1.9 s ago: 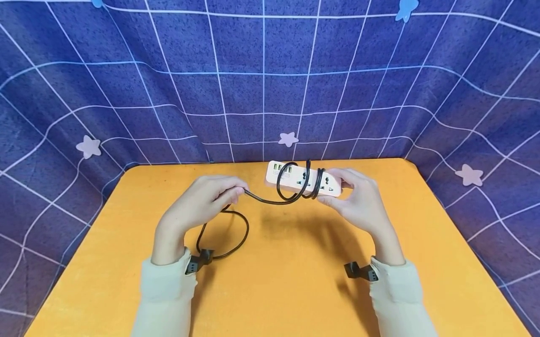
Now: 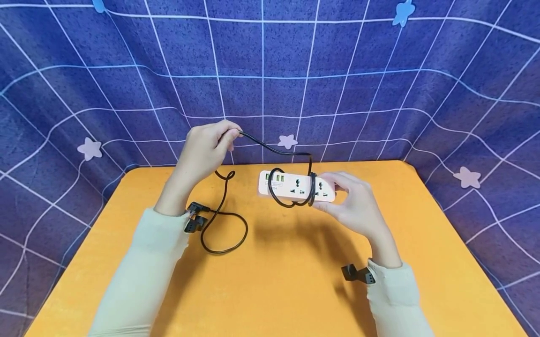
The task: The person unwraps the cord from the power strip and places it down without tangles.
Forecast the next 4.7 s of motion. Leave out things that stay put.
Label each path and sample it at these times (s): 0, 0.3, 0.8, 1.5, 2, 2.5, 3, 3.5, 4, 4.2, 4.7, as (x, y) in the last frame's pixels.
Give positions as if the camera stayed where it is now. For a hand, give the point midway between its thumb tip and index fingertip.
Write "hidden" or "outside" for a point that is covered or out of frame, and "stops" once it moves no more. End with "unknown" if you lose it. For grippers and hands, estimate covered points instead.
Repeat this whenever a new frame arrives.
left hand: (234, 132) (230, 133) (230, 138) (231, 159) (231, 181) (224, 204) (214, 220) (202, 228) (216, 225) (226, 214) (260, 210)

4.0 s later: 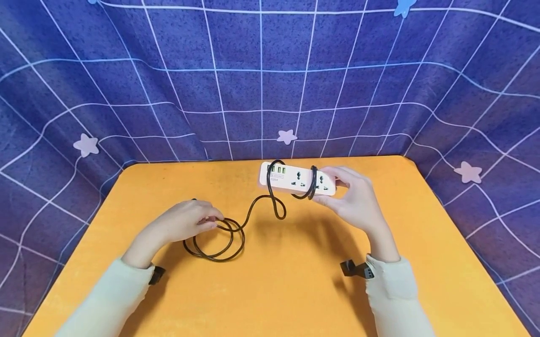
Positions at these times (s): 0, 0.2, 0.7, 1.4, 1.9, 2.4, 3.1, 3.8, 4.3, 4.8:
left hand: (214, 222) (224, 211) (259, 206) (262, 197) (255, 184) (250, 165) (245, 147) (244, 152) (243, 165) (242, 183)

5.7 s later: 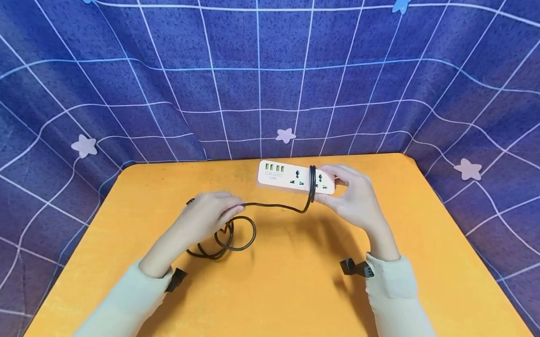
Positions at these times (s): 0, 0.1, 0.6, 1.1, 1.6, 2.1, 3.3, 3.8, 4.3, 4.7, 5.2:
white power strip with black cord: (296, 177) (296, 177) (296, 177) (296, 177) (296, 178) (296, 179) (290, 185) (289, 188) (289, 189) (290, 187) (294, 180)
left hand: (237, 209) (237, 214) (236, 227) (232, 223) (228, 215) (218, 193) (207, 130) (204, 111) (197, 117) (199, 131) (207, 161)
right hand: (310, 183) (311, 184) (311, 183) (310, 183) (310, 184) (309, 184) (303, 191) (302, 192) (302, 192) (303, 191) (308, 186)

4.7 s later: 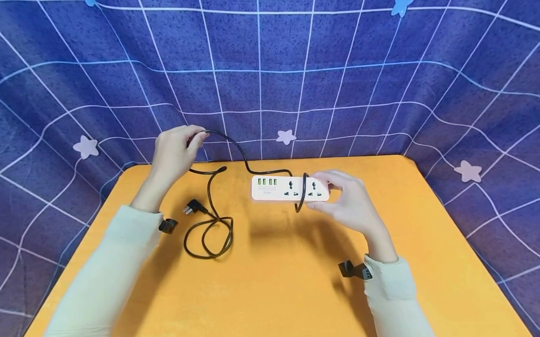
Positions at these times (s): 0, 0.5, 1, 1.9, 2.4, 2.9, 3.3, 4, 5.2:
white power strip with black cord: (290, 188) (295, 181) (297, 178) (295, 181) (294, 181) (294, 182) (293, 182) (297, 178) (298, 180)
left hand: (201, 132) (208, 161) (217, 188) (250, 251) (251, 224) (278, 209) (283, 215) (272, 223) (240, 194)
right hand: (304, 192) (309, 187) stops

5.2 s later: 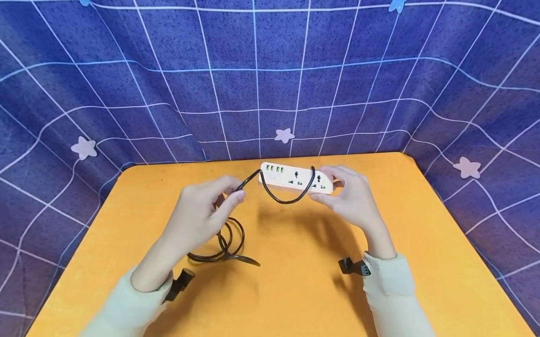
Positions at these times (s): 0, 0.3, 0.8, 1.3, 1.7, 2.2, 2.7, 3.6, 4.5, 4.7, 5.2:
white power strip with black cord: (296, 179) (293, 182) (288, 189) (286, 193) (289, 190) (295, 181) (297, 176) (305, 168) (304, 170) (308, 172) (349, 170)
left hand: (238, 194) (231, 167) (222, 136) (225, 134) (229, 138) (247, 157) (264, 180) (267, 236) (196, 209) (205, 220) (188, 222)
right hand: (308, 184) (306, 187) (301, 193) (299, 195) (303, 193) (309, 187) (311, 182) (318, 178) (319, 178) (322, 179) (361, 178)

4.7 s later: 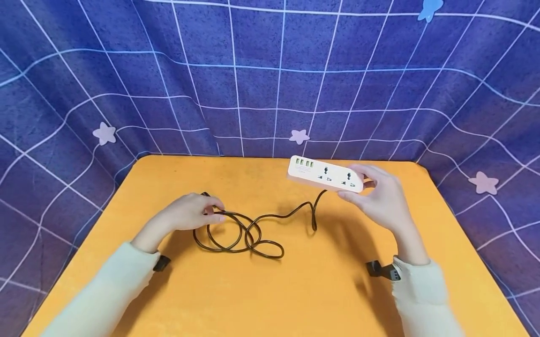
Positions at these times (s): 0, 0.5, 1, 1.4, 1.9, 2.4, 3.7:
white power strip with black cord: (325, 174) (365, 175) (399, 175) (378, 180) (365, 183) (373, 185) (363, 188)
left hand: (218, 214) (201, 215) (174, 209) (192, 202) (194, 192) (189, 194) (200, 194)
right hand: (338, 182) (377, 183) (409, 184) (388, 187) (374, 189) (380, 191) (365, 196)

